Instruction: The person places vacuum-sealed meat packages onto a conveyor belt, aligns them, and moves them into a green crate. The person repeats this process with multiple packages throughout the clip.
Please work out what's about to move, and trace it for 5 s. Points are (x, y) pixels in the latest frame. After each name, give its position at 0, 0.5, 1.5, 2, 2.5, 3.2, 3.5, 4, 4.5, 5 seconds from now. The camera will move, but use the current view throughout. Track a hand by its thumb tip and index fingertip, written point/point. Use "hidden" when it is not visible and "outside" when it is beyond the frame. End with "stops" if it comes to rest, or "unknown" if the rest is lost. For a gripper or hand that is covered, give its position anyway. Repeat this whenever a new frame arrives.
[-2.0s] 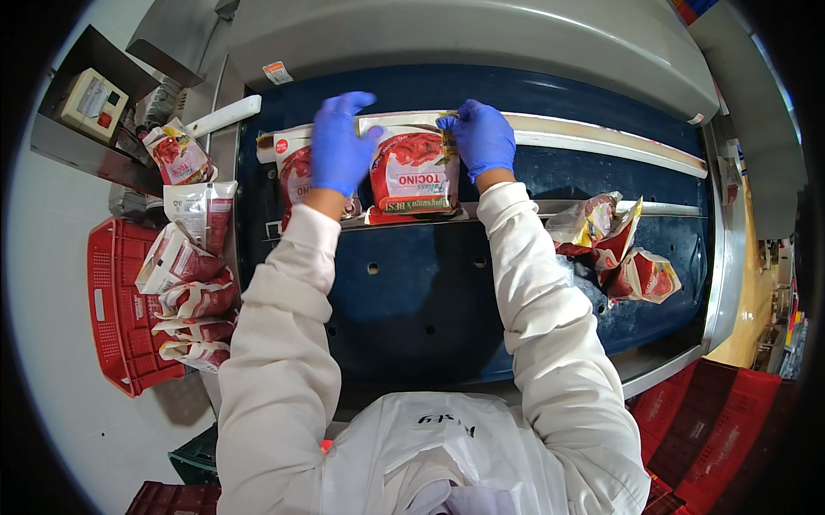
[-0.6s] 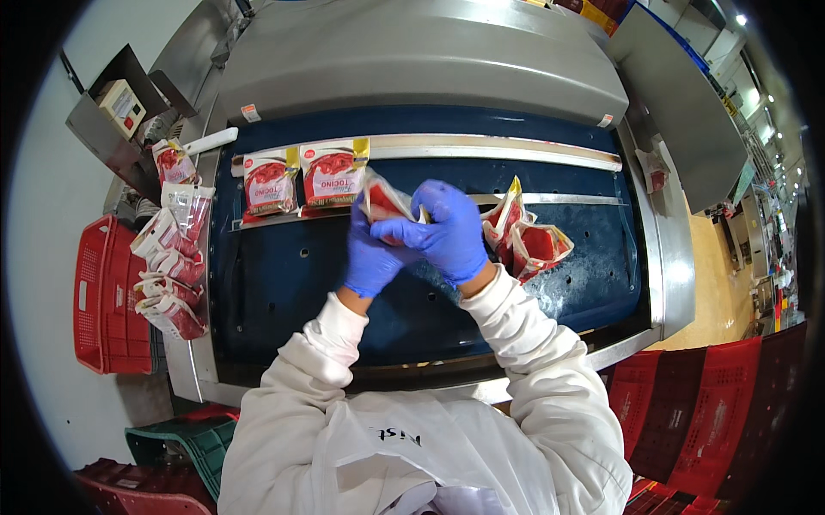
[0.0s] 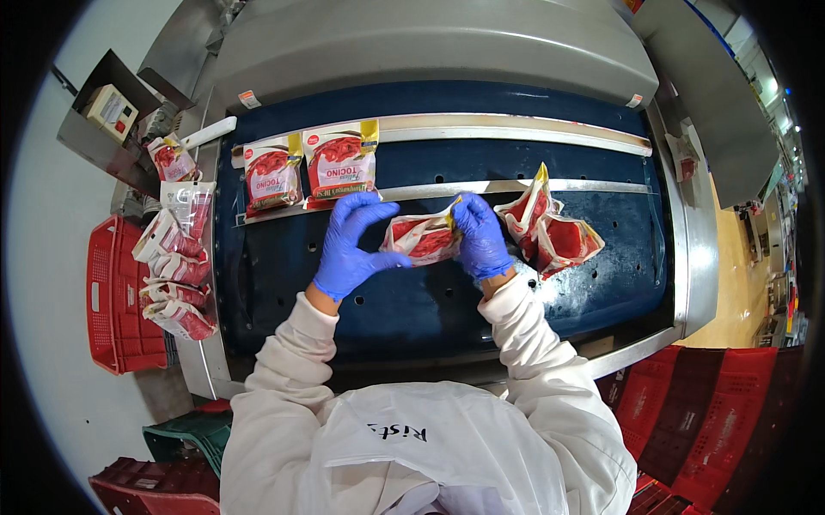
red and white tocino pouch: (423, 237) (432, 190) (410, 161) (409, 161) (408, 162) (422, 150) stops
red and white tocino pouch: (528, 212) (528, 212) (528, 212) (528, 212) (528, 212) (498, 216) (476, 204) (501, 211) (501, 180) (482, 159)
left hand: (410, 252)/(393, 221) (406, 197)/(387, 181) (389, 133)/(372, 133) (388, 132)/(371, 131) (408, 135)/(407, 111) (507, 249)/(473, 192) (476, 211)/(443, 172) (448, 204)/(438, 195) (474, 152)/(466, 152) (490, 146)/(471, 109)
right hand: (454, 206)/(451, 209) (497, 151)/(486, 153) (398, 159)/(408, 126) (396, 158)/(408, 125) (395, 156)/(405, 123) (480, 189)/(506, 190) (526, 203)/(523, 144) (530, 161)/(523, 167) (529, 146)/(525, 148) (514, 125)/(512, 121)

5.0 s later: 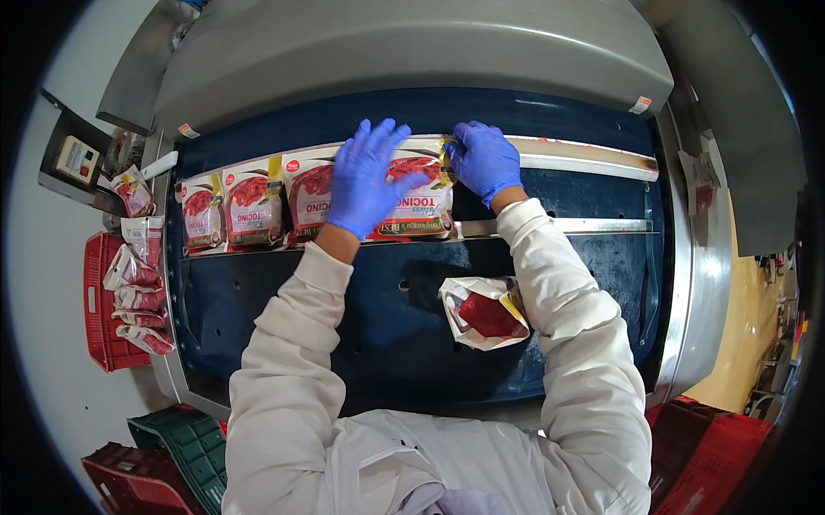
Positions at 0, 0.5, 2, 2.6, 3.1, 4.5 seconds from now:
red and white tocino pouch: (485, 313) (470, 311) (529, 274) (505, 189) stops
left hand: (417, 176)/(394, 130) (378, 211)/(346, 158) (493, 245)/(489, 237) (462, 147)/(446, 145) (431, 143)/(417, 117) (149, 318)/(134, 320)
right hand: (456, 144)/(457, 138) (461, 325)/(477, 299) (567, 233)/(566, 232) (522, 152)/(547, 120) (674, 193)/(672, 191) (604, 273)/(604, 255)

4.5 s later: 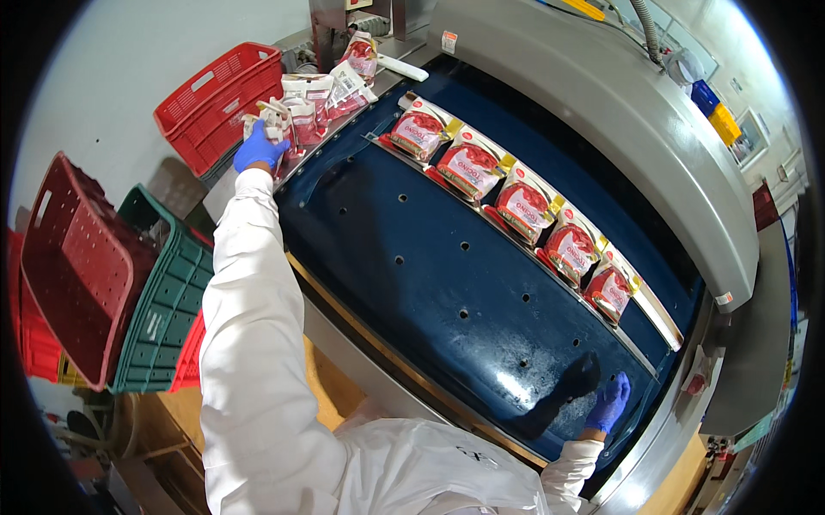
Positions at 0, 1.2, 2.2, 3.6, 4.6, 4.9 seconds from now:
red and white tocino pouch: (264, 133) (624, 386) (656, 376) (648, 323) stops
maroon perforated crate: (80, 270) (80, 270) (80, 270) (80, 270) (68, 318) (55, 312)
left hand: (285, 139)/(264, 126) (607, 384)/(610, 368) (652, 356)/(651, 352) (604, 287)/(608, 264) (145, 336)/(123, 323) (75, 299)/(74, 301)
right hand: (619, 382)/(623, 374) (638, 382)/(635, 377) (667, 375)/(658, 374) (716, 410)/(720, 421) (563, 363)/(568, 342) (364, 314)/(366, 294)

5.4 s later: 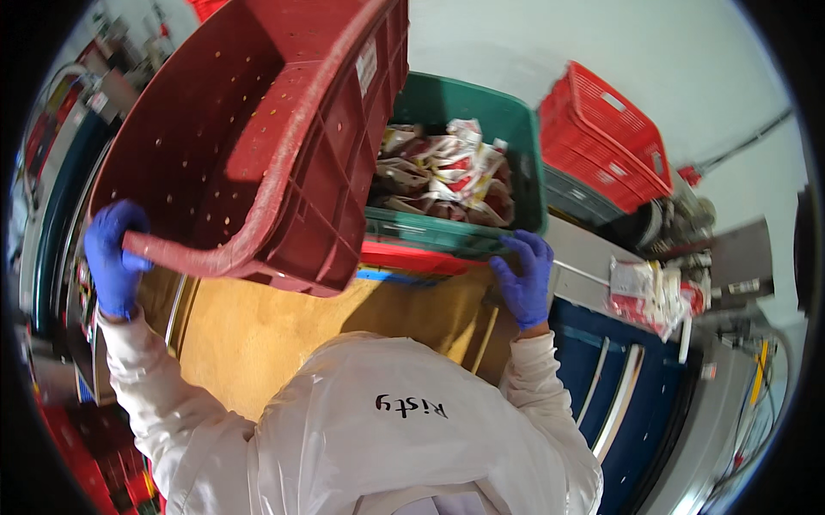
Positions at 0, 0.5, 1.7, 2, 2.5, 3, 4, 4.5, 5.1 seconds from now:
maroon perforated crate: (264, 135) (229, 242) (264, 170) (264, 170) (264, 170) hidden hidden hidden hidden
green plastic crate: (451, 165) (393, 150) (422, 154) stops
bunch of tocino pouches: (432, 161) (432, 161) (400, 176) (389, 180) (410, 173) (575, 270) outside stops
red and white tocino pouch: hidden hidden hidden hidden hidden hidden (551, 493) (636, 440) (639, 385)
left hand: (157, 254)/(131, 229) (190, 236)/(199, 251) (386, 148)/(376, 125) (390, 158)/(377, 145) (416, 135)/(403, 135) (576, 222)/(581, 215) (540, 503)/(555, 493) (635, 453)/(650, 443) (667, 371)/(663, 368)
right hand: (495, 260)/(507, 239) (453, 242)/(463, 225) (402, 166)/(432, 175) (399, 174)/(420, 184) (424, 189)/(423, 191) (585, 337)/(587, 327) (532, 504)/(541, 514) (630, 471)/(635, 467) (655, 409)/(649, 411)

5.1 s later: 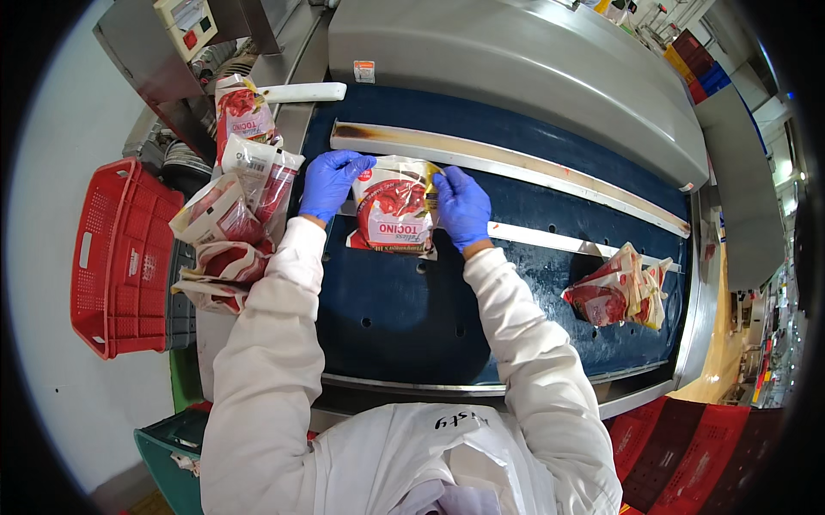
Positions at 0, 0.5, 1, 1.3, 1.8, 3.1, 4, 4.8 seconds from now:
red and white tocino pouch: (394, 206) (398, 179) stops
red and white tocino pouch: (213, 295) (213, 295) (213, 295) (213, 295) (225, 289) (472, 297) (468, 194) (496, 193)
left hand: (371, 160)/(367, 163) (420, 173)/(409, 123) (418, 179)/(403, 128) (350, 230)/(323, 202) (274, 297)/(253, 297) (449, 298)/(445, 277) (447, 151)/(435, 147) (548, 316)/(553, 285)
right hand: (439, 174)/(443, 180) (432, 149)/(437, 149) (434, 148)/(445, 150) (461, 154)/(475, 145) (387, 320)/(390, 278) (508, 280)/(498, 273) (482, 186)/(493, 150) (613, 285)/(619, 298)

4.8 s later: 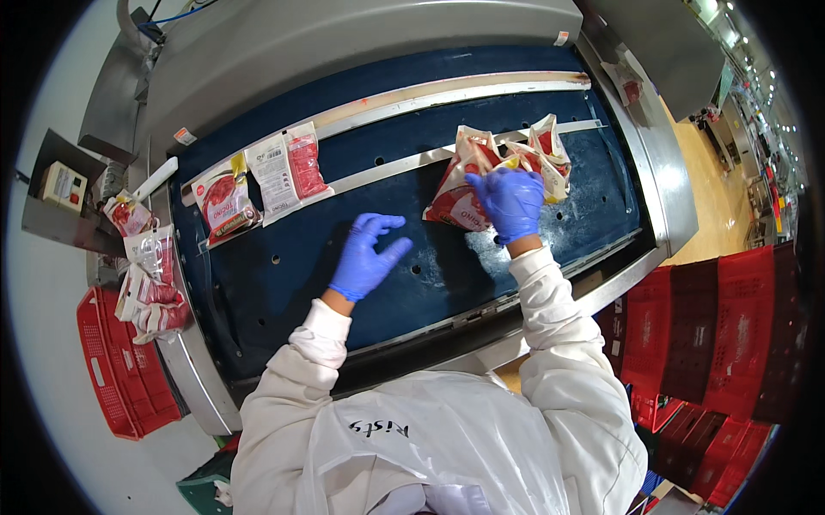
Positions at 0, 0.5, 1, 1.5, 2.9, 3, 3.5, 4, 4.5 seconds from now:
red and white tocino pouch: (462, 187) (405, 232) (401, 225) (378, 190) (355, 147) stops
red and white tocino pouch: hidden (477, 156) (477, 156) (477, 156) (477, 156) (477, 156) (477, 156) (585, 181) (550, 208)
left hand: (407, 247)/(396, 214) (420, 255)/(398, 222) (379, 222)/(366, 206) (346, 175)/(337, 175) (322, 125)/(307, 120) (313, 124)/(297, 111) (379, 178)/(369, 163) (497, 257)/(485, 235) (539, 235)/(504, 187)
right hand: (464, 180)/(490, 189) (421, 271)/(420, 221) (438, 212)/(438, 191) (413, 142)/(412, 145) (368, 130)/(376, 97) (396, 139)/(406, 108) (493, 151)/(485, 129) (561, 161)/(575, 149) (544, 237)/(543, 228)

